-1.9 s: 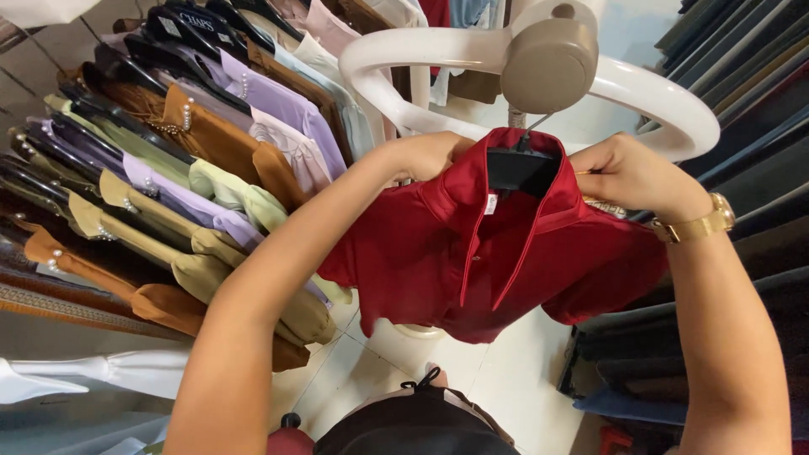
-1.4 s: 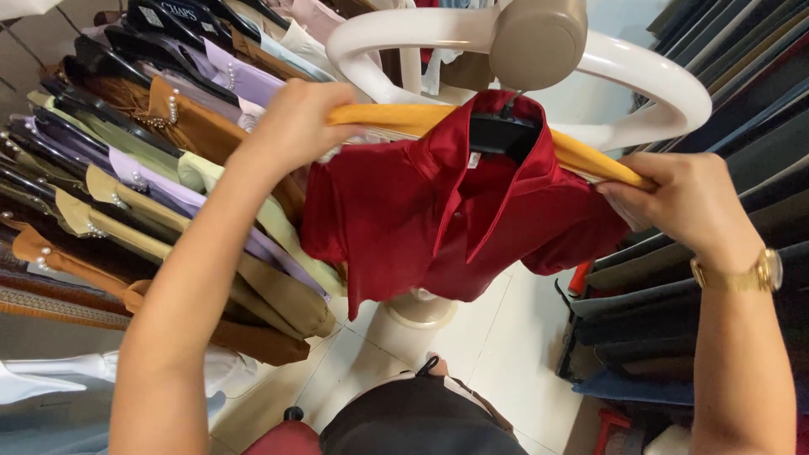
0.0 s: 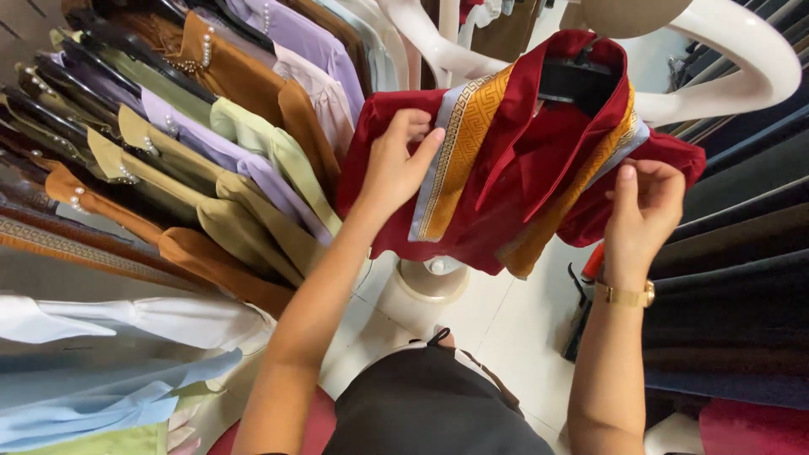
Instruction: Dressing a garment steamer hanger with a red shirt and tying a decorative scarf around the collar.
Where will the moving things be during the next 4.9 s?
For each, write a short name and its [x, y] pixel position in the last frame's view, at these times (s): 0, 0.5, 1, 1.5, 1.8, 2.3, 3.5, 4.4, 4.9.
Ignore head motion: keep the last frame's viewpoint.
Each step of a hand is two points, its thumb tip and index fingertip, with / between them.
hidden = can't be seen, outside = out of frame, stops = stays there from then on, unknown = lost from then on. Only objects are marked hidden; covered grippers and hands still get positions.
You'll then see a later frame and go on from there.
gold and pale blue patterned scarf: [465, 139] [463, 139] [478, 159] [474, 134] [510, 229] [528, 213] [517, 228] [525, 229] [509, 216]
red collared shirt: [518, 171] [518, 171] [518, 171] [518, 171] [535, 179] [518, 172] [511, 185] [511, 184] [506, 177]
left hand: [441, 131]/[426, 116] [443, 126]/[448, 131] [467, 169]/[471, 168] [473, 165]/[450, 141] [529, 101]/[518, 67] [476, 77]/[492, 61] [500, 62]/[495, 74] [462, 130]/[445, 122] [440, 126]/[441, 127]
right hand: [628, 168]/[640, 164] [605, 144]/[601, 148] [586, 156]/[583, 158] [624, 155]/[644, 151] [575, 115]/[623, 98] [625, 88]/[623, 88] [636, 69]/[626, 85] [629, 129]/[616, 139] [626, 145]/[618, 149]

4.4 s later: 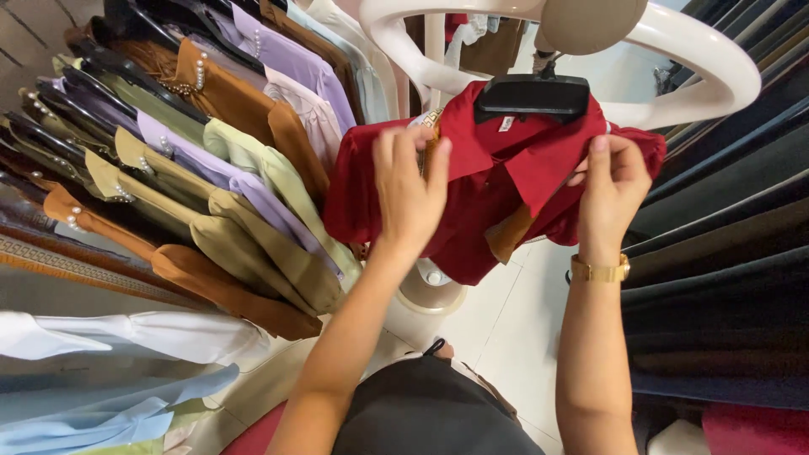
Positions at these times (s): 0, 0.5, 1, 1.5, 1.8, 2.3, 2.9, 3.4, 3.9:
gold and pale blue patterned scarf: [508, 233] [495, 222] [515, 233] [424, 181] [426, 188] [484, 226] [489, 228] [482, 218] [429, 168]
left hand: [444, 140]/[428, 133] [425, 138]/[427, 138] [479, 113]/[471, 90] [423, 173]/[403, 152] [429, 167]/[427, 174] [477, 197]/[467, 197] [499, 211]/[489, 188] [494, 203]/[469, 180] [432, 175]/[419, 159]
right hand: [604, 136]/[593, 146] [606, 151]/[598, 155] [567, 132]/[604, 114] [560, 185]/[564, 172] [547, 185]/[545, 182] [526, 210]/[526, 212] [491, 206]/[501, 194] [517, 206]/[510, 203] [554, 293]/[555, 289]

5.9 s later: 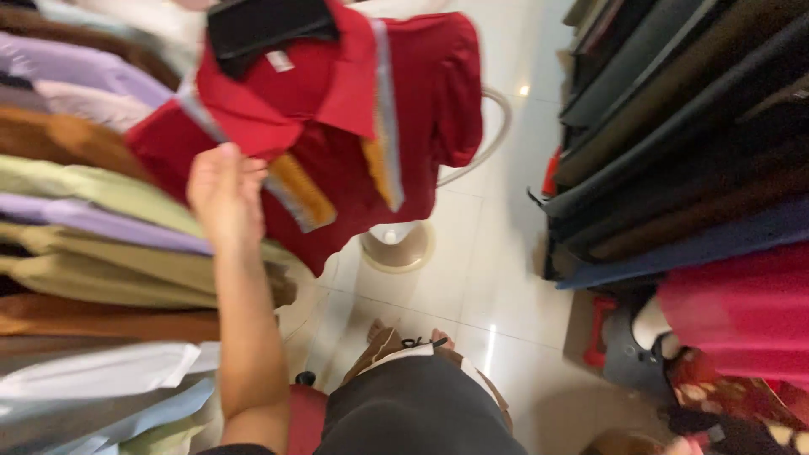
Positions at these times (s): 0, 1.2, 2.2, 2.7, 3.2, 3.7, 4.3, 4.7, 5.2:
gold and pale blue patterned scarf: [293, 190] [277, 131] [291, 172] [291, 172] [291, 172] [291, 172] [308, 160] [370, 150] [362, 155]
small red thread snips: hidden [290, 164] [401, 215] hidden hidden hidden hidden hidden hidden
left hand: [229, 146]/[229, 154] [276, 151]/[286, 153] [260, 194]/[281, 194] [384, 282]/[382, 285] [395, 259]/[392, 258] [292, 211]/[278, 208] [304, 148]/[306, 143] [379, 144]/[377, 139] [380, 155]/[368, 151]
right hand: [659, 408]/[680, 402] [302, 171]/[284, 174] [411, 221]/[398, 224] unknown

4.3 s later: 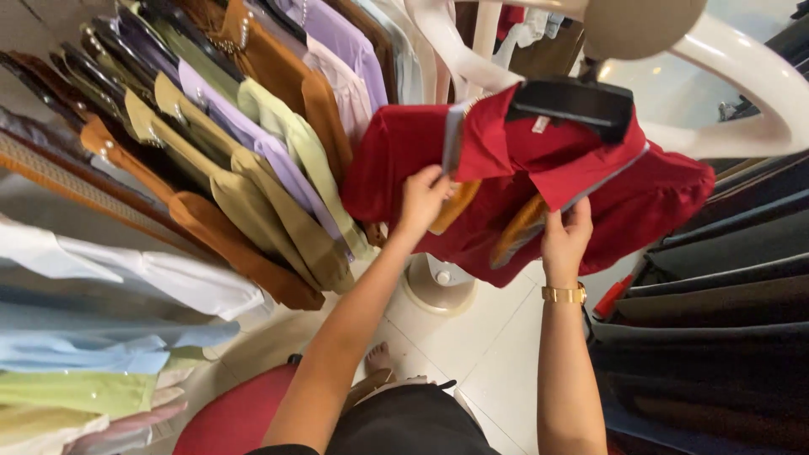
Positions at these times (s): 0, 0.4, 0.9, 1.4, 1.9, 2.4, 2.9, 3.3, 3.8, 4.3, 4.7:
gold and pale blue patterned scarf: [458, 192] [520, 214] [516, 216] [509, 213] [509, 216] [514, 218] [513, 219] [529, 220] [512, 218] [509, 209] [518, 206]
left hand: [451, 177]/[454, 174] [523, 210]/[519, 203] [531, 224]/[516, 213] [526, 209]/[510, 207] [518, 205]/[510, 195] [513, 198]/[507, 178] [527, 201]/[512, 170] [537, 207]/[519, 181] [522, 203]/[512, 180] [506, 204]/[505, 198] [511, 212]/[498, 191]
right hand: [550, 201]/[569, 181] [542, 193]/[562, 178] [522, 201]/[530, 193] [539, 217]/[542, 211] [540, 214]/[531, 222] [533, 218]/[535, 216] [537, 201]/[539, 192] [552, 202]/[551, 201] [541, 198]/[534, 204] [520, 194]/[523, 200] [527, 204]/[531, 191]

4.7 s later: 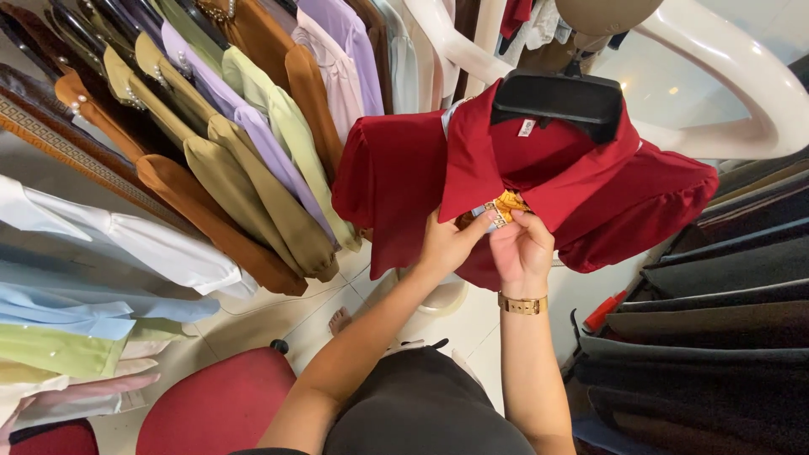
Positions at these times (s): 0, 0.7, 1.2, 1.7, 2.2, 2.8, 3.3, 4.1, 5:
gold and pale blue patterned scarf: [498, 210] [501, 206] [471, 236] [492, 229] [491, 214] [487, 226] [484, 226] [501, 224] [475, 251]
left hand: [492, 216]/[481, 193] [496, 204]/[480, 181] [481, 198]/[461, 183] [503, 196]/[485, 182] [510, 189]/[502, 199] [503, 233]/[504, 219] [487, 224]/[492, 198] [491, 221]/[497, 194] [499, 205]/[477, 210]
right hand: [509, 208]/[514, 195] [520, 211]/[536, 188] [550, 217]/[538, 206] [512, 228]/[526, 217] [491, 223]/[479, 233] [498, 230]/[528, 196] [502, 235]/[506, 234] [484, 226]/[494, 203] [495, 223]/[504, 212]

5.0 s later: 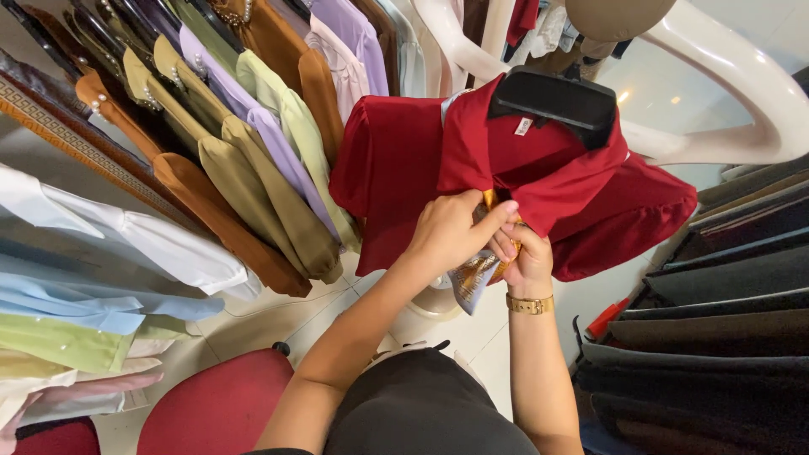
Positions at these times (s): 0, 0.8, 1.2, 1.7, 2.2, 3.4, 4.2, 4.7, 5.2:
gold and pale blue patterned scarf: [483, 253] [490, 229] [488, 219] [489, 201] [491, 216] [483, 214] [484, 209] [482, 203] [487, 213]
left hand: [508, 207]/[485, 212] [458, 294]/[467, 292] [491, 216]/[477, 206] [489, 179]/[486, 182] [496, 237]/[480, 222] [494, 208]/[490, 198] [501, 179]/[499, 176] [486, 172]/[488, 170] [473, 203]/[478, 184]
right hand: [502, 226]/[512, 215] [510, 212]/[515, 201] [506, 207]/[509, 197] [507, 199]/[503, 198] [508, 218]/[526, 203] [503, 199]/[510, 184] [504, 191]/[547, 175] [507, 186]/[524, 176] [514, 201]/[533, 187]

